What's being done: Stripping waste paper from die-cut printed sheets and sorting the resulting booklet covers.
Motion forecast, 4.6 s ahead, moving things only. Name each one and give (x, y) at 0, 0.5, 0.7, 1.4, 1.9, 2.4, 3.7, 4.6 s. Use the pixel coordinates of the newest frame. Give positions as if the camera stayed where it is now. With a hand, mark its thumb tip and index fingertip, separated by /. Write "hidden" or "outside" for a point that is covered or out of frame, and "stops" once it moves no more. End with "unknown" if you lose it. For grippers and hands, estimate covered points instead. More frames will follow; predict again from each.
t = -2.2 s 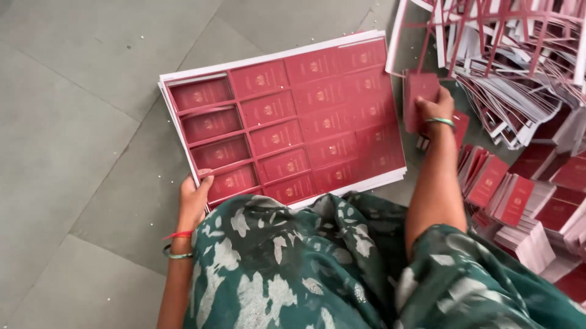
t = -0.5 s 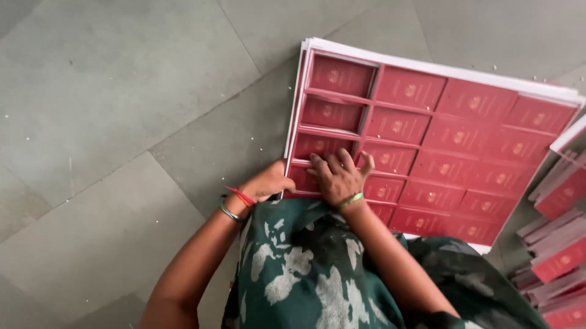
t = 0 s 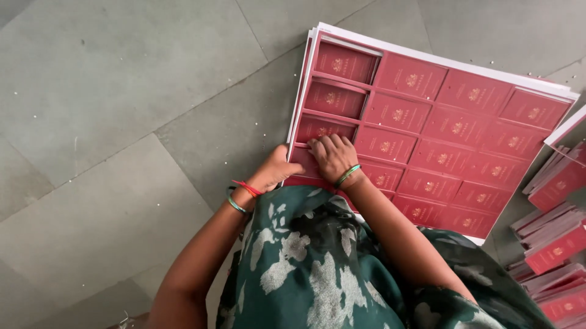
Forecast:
bunch of red booklet covers: (307, 163) (307, 163) (307, 163) (308, 157) (306, 156) (306, 160) (357, 154) (582, 161)
left hand: (302, 168)/(307, 152) (303, 153)/(288, 141) (302, 150)/(294, 147) (302, 147)/(304, 145) (298, 148)/(297, 147) (291, 148)/(300, 147) (292, 145)/(291, 147) (297, 153)/(287, 138)
right hand: (312, 150)/(311, 141) (315, 149)/(313, 137) (316, 148)/(313, 135) (312, 152)/(310, 137) (303, 145)/(305, 142) (303, 136)/(311, 153) (352, 152)/(351, 147) (549, 161)/outside

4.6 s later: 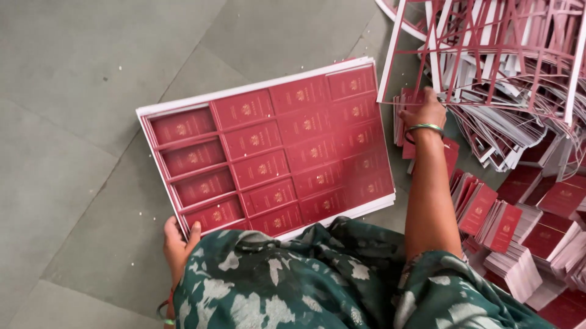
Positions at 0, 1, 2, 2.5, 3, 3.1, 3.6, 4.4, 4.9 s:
stack of red die-cut sheets: (273, 154) (279, 161) (261, 146) stops
bunch of red booklet covers: (414, 106) (415, 149) stops
bunch of red booklet covers: hidden hidden (195, 245) (195, 245) (195, 245) (195, 245) (195, 245) (197, 261) (231, 223)
left hand: (196, 223)/(181, 214) (189, 219)/(168, 207) (272, 278)/(272, 273) (202, 269)/(180, 267) (204, 269)/(194, 261) (202, 268)/(195, 262) (182, 247)/(172, 237) (180, 241)/(194, 239) (181, 248)/(179, 247)
right hand: (401, 114)/(423, 95) (354, 115)/(381, 122) (273, 252)/(267, 247) (231, 261)/(196, 218) (222, 253)/(200, 219) (225, 254)/(200, 220) (214, 258)/(197, 230) (208, 255)/(190, 242) (231, 194)/(227, 207)

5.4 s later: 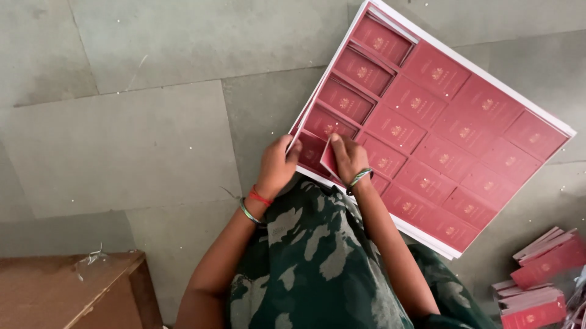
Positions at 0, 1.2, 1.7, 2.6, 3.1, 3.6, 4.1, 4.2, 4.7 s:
stack of red die-cut sheets: (428, 131) (428, 131) (441, 141) (418, 121) (432, 139) (444, 132) (448, 129) stops
bunch of red booklet covers: (331, 157) (450, 169) outside outside (583, 259) stops
left hand: (299, 145)/(297, 142) (338, 127)/(342, 108) (371, 39)/(371, 19) (346, 30)/(334, 11) (367, 37)/(355, 3) (368, 37)/outside (413, 67)/(415, 27) (425, 65)/(424, 36) (414, 48)/(406, 52)
right hand: (339, 137)/(332, 138) (476, 149)/(462, 151) outside (555, 241)/(573, 267) (462, 177)/(530, 167) (480, 128)/(545, 105) (442, 87)/(483, 31) (439, 86)/(482, 31) (452, 112)/(535, 86)

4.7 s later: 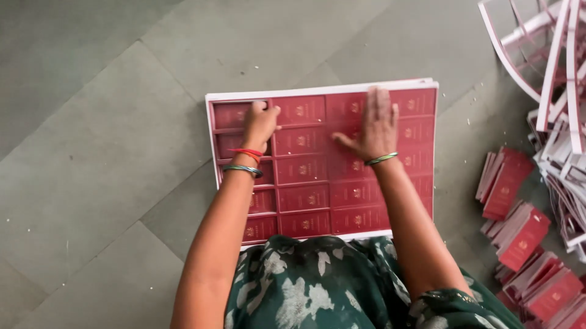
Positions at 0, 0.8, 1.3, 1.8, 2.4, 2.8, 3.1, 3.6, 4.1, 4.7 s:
left hand: (277, 107)/(275, 112) (279, 99)/(279, 97) (279, 92)/(280, 94) (271, 85)/(281, 104) (268, 90)/(286, 107) (265, 93)/(281, 106) (266, 92)/(283, 103) (264, 91)/(279, 109) (269, 94)/(278, 109) (231, 113)/(203, 101)
right hand: (335, 136)/(374, 87) (324, 123)/(367, 78) (319, 130)/(342, 91) (311, 113)/(327, 87) (289, 101)/(297, 87) (281, 99)/(294, 92) (278, 99)/(287, 93) (271, 88)/(286, 96) (367, 86)/(375, 62) (465, 104)/(466, 100)

